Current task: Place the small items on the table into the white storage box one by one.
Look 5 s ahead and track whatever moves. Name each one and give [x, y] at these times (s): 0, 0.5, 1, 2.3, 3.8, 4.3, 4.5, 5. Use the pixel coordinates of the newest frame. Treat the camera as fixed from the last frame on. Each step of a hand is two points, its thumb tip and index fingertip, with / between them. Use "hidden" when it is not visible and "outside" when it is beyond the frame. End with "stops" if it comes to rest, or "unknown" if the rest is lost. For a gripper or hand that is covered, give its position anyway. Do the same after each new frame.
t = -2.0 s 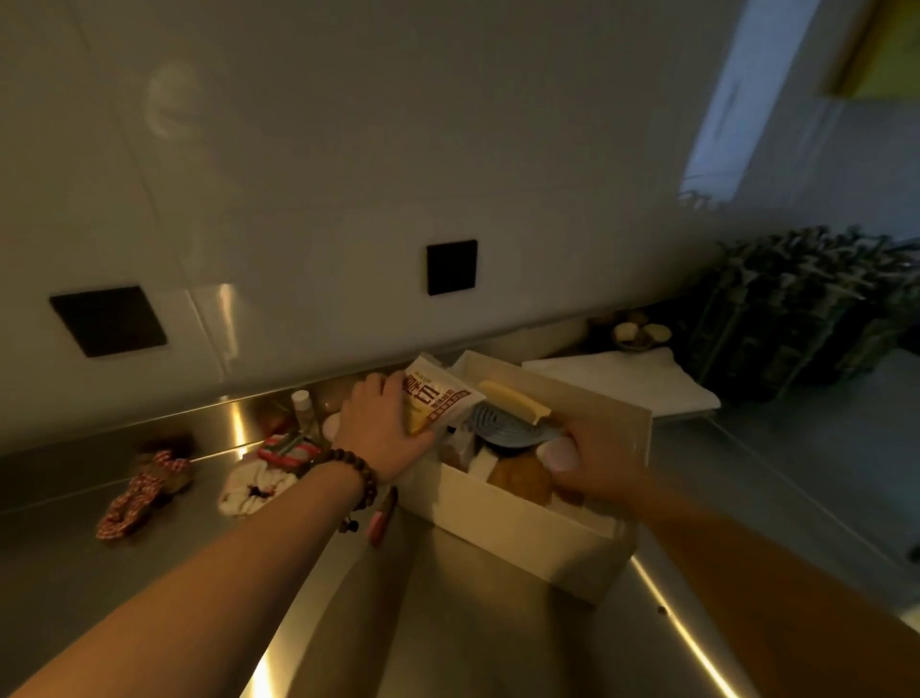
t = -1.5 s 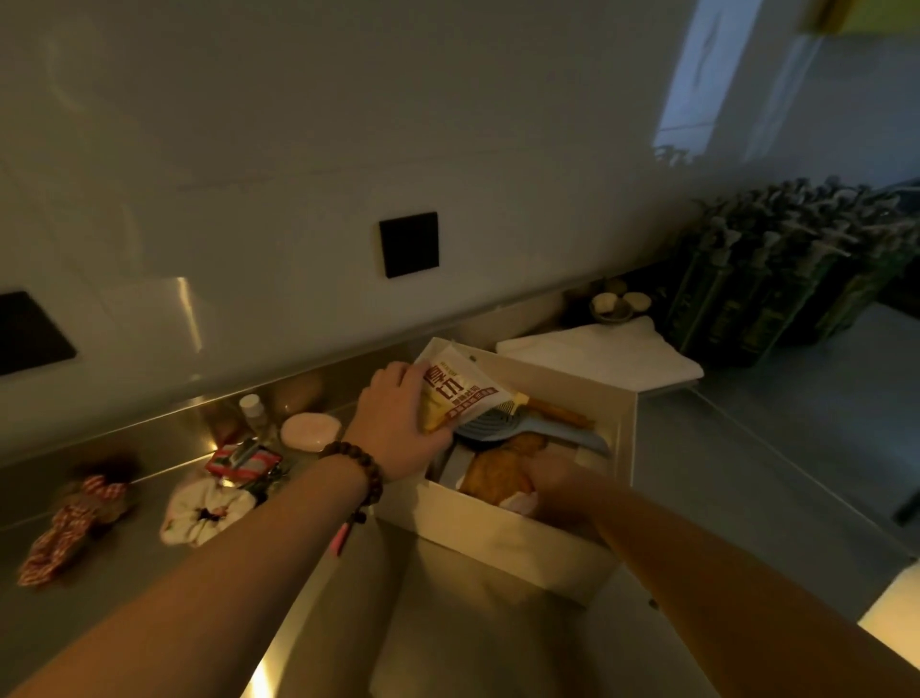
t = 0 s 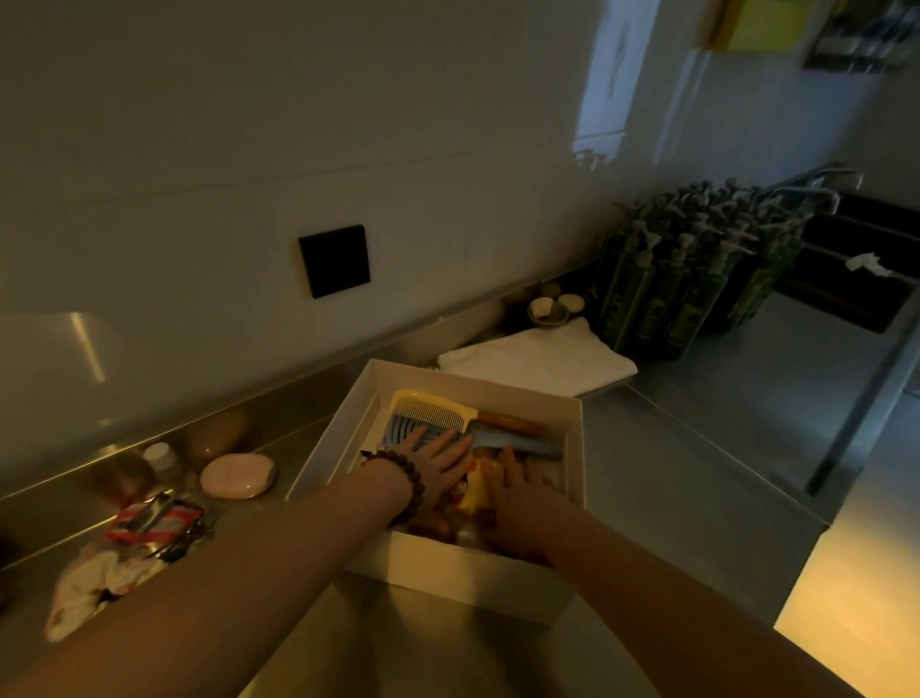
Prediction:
yellow and white printed pouch: [474, 489] [483, 482] [508, 481] [508, 481] [508, 481] [508, 481] [508, 481] [518, 486]
white floral scrunchie: [98, 587] [98, 587] [98, 587] [91, 622] [434, 438] [437, 498] stops
dark keychain bunch with pink strap: [170, 533] [170, 533] hidden [141, 579] [505, 409] [459, 419] [450, 424] [497, 530]
left hand: [445, 514]/[473, 451] [447, 500]/[468, 440] [228, 489]/[219, 438] [90, 649]/[55, 596] [443, 468]/[425, 417] [488, 442]/[469, 381] [460, 435]/[456, 419] [502, 512]/[495, 490]
right hand: [473, 525]/[483, 455] [489, 507]/[501, 449] [244, 507]/[266, 449] [157, 581]/[151, 548] [513, 380]/[493, 377] [466, 400]/[447, 389] [466, 414]/[442, 401] [516, 437]/[504, 420]

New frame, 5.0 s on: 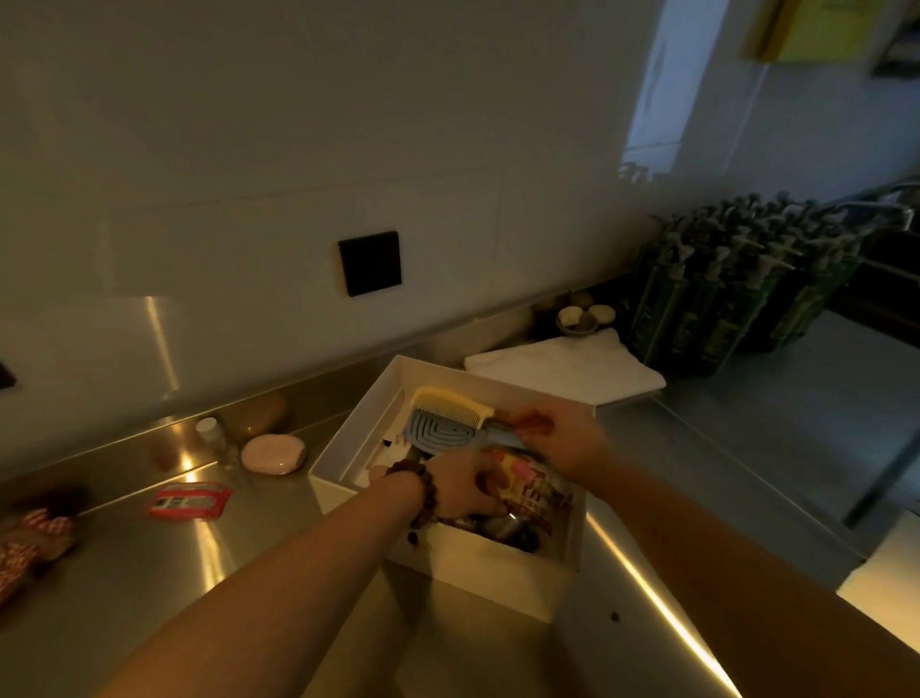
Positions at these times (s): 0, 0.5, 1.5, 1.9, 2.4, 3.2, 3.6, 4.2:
yellow and white printed pouch: [528, 485] [494, 475] [515, 488] [515, 488] [515, 488] [515, 488] [515, 488] hidden
small red packet: [188, 502] [188, 502] [204, 501] [224, 496] [277, 399] [465, 453] [500, 461] hidden
pink oval case: [273, 453] [273, 453] [256, 452] [263, 447] [337, 337] [519, 530] stops
left hand: [506, 504]/[503, 485] [461, 459]/[459, 435] [211, 496]/[179, 457] [217, 495]/[210, 473] [288, 406]/[264, 387] [471, 471]/[472, 436] [507, 484]/[499, 450] [273, 430]/[256, 396]
right hand: [524, 433]/[514, 417] [505, 478]/[505, 458] [239, 470]/[258, 423] [259, 457]/[269, 426] [323, 367]/[343, 315] [501, 525]/[489, 471] [492, 484]/[498, 449] [301, 432]/[312, 399]

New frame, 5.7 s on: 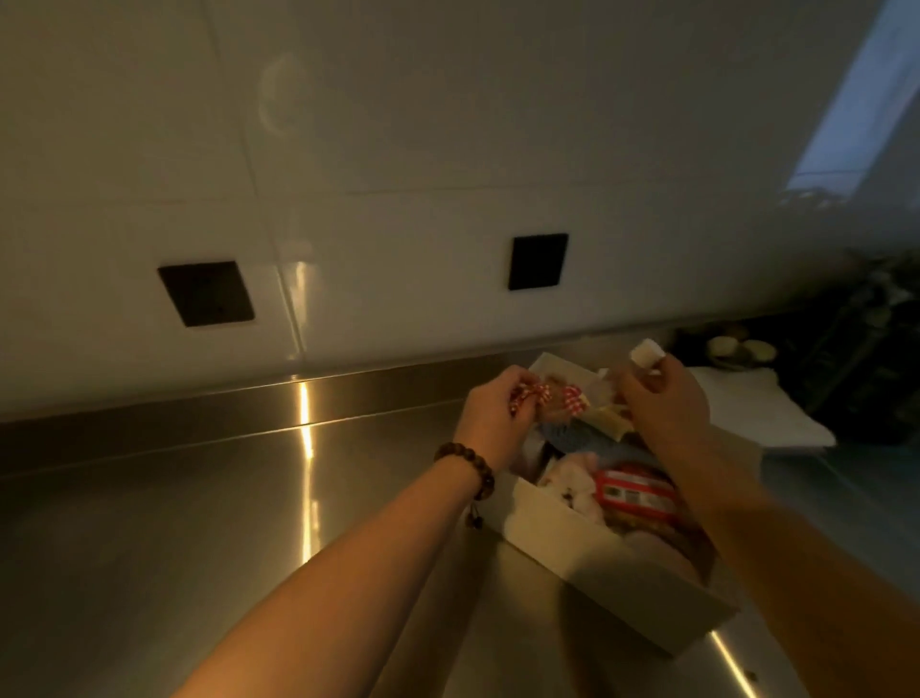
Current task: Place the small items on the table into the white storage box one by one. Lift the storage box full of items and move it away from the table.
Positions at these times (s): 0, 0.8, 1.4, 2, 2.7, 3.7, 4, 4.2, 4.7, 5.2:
white storage box: [615, 499] [615, 499] [615, 499] [605, 499] [552, 537] outside outside outside outside hidden
yellow and white printed pouch: hidden hidden hidden [640, 484] [587, 515] [462, 673] [459, 661] [467, 647] outside hidden
white floral scrunchie: [572, 486] [572, 486] [572, 486] [571, 490] [519, 539] outside outside outside outside hidden
small red packet: [637, 495] [637, 495] [637, 495] [640, 503] [593, 542] outside outside outside outside hidden
pink oval case: [661, 554] [661, 554] [661, 554] [656, 554] [627, 577] outside outside outside outside outside
red checked fabric hair tie: [548, 399] [535, 456] [535, 456] [536, 458] [473, 531] outside outside outside outside hidden
small clear bottle with white cap: [643, 368] [582, 382] [538, 384] [552, 384] [452, 446] outside [221, 696] [224, 683] outside hidden
left hand: [532, 396]/[540, 385] [521, 423]/[512, 379] [516, 434]/[491, 385] [517, 446]/[500, 403] [449, 537]/[419, 513] outside/[221, 694] outside/[199, 675] outside/[188, 660] outside unknown
right hand: [615, 364]/[626, 366] [566, 375]/[576, 375] [539, 381]/[543, 369] [667, 455]/[683, 416] [615, 509]/[649, 444] [520, 669]/[533, 535] [521, 650]/[522, 536] [511, 613]/[514, 518] [384, 620]/[384, 519] outside

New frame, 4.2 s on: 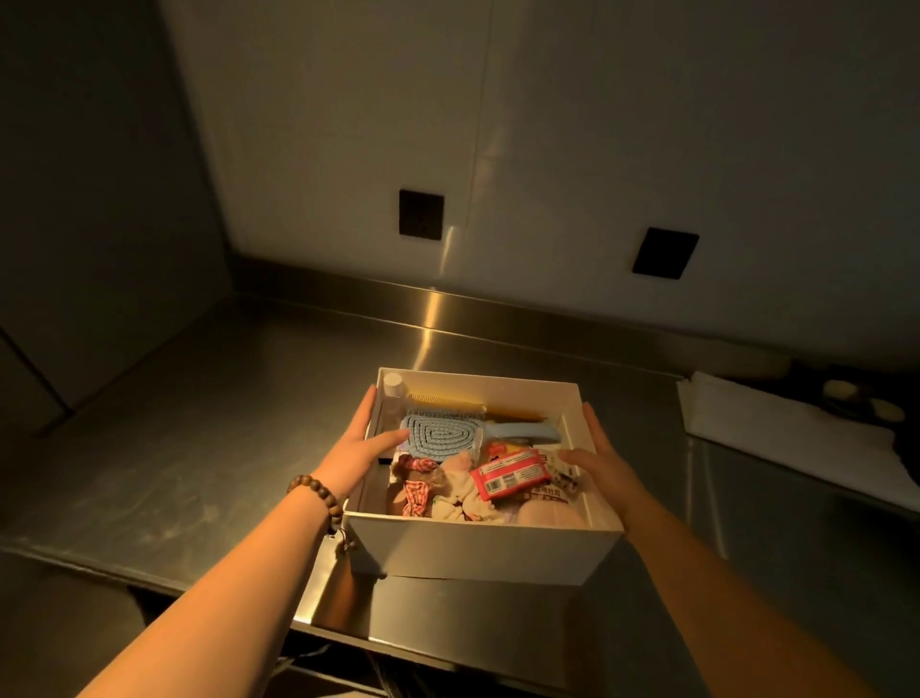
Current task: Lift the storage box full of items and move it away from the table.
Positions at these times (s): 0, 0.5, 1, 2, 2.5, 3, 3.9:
white storage box: [482, 474] [411, 455] outside outside outside stops
yellow and white printed pouch: [520, 461] [441, 433] outside outside outside outside outside
white floral scrunchie: [459, 495] [396, 485] outside outside outside outside outside
small red packet: [510, 475] [450, 458] [10, 559] outside outside stops
pink oval case: [549, 514] [484, 484] [89, 557] outside outside stops
red checked fabric hair tie: [414, 486] [343, 490] outside outside outside outside outside
small clear bottle with white cap: [392, 396] [297, 390] outside outside outside outside outside
left hand: [407, 427]/[376, 383] [325, 432]/[271, 385] outside outside outside outside outside
right hand: [557, 454]/[580, 405] [480, 408]/[496, 363] [29, 470]/[62, 403] outside outside outside outside

